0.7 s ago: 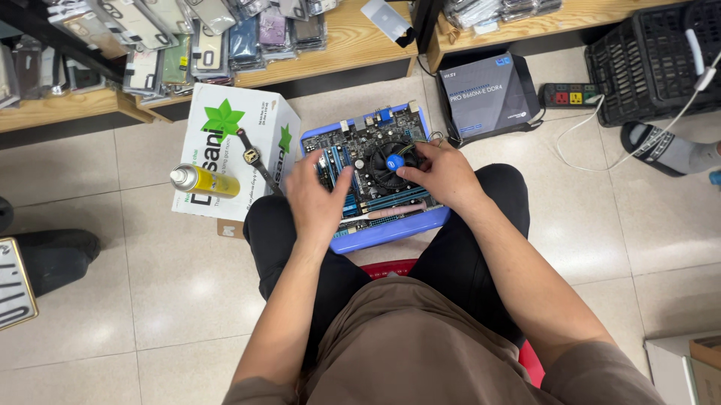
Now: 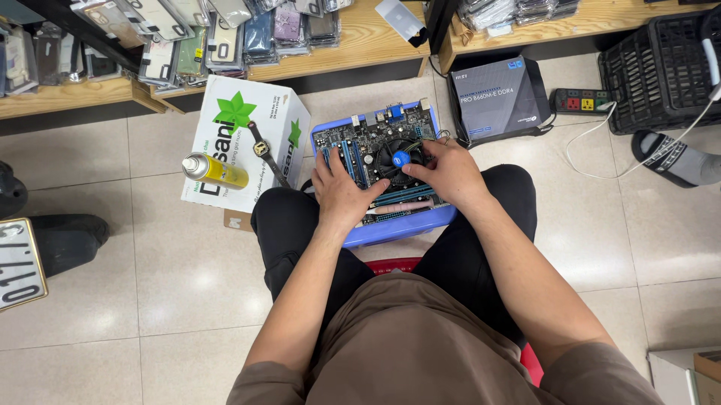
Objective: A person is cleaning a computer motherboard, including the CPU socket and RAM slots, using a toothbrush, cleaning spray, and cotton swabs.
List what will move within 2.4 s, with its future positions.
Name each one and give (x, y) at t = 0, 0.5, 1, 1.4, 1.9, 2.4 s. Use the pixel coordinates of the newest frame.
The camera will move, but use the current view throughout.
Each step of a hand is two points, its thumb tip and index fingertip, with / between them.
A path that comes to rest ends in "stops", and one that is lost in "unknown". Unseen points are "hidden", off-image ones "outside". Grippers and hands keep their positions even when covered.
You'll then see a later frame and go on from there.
right hand: (408, 176)/(425, 152) (415, 165)/(430, 147) (447, 151)/(451, 152) (434, 181)/(438, 173) (423, 183)/(445, 160) (429, 179)/(450, 158)

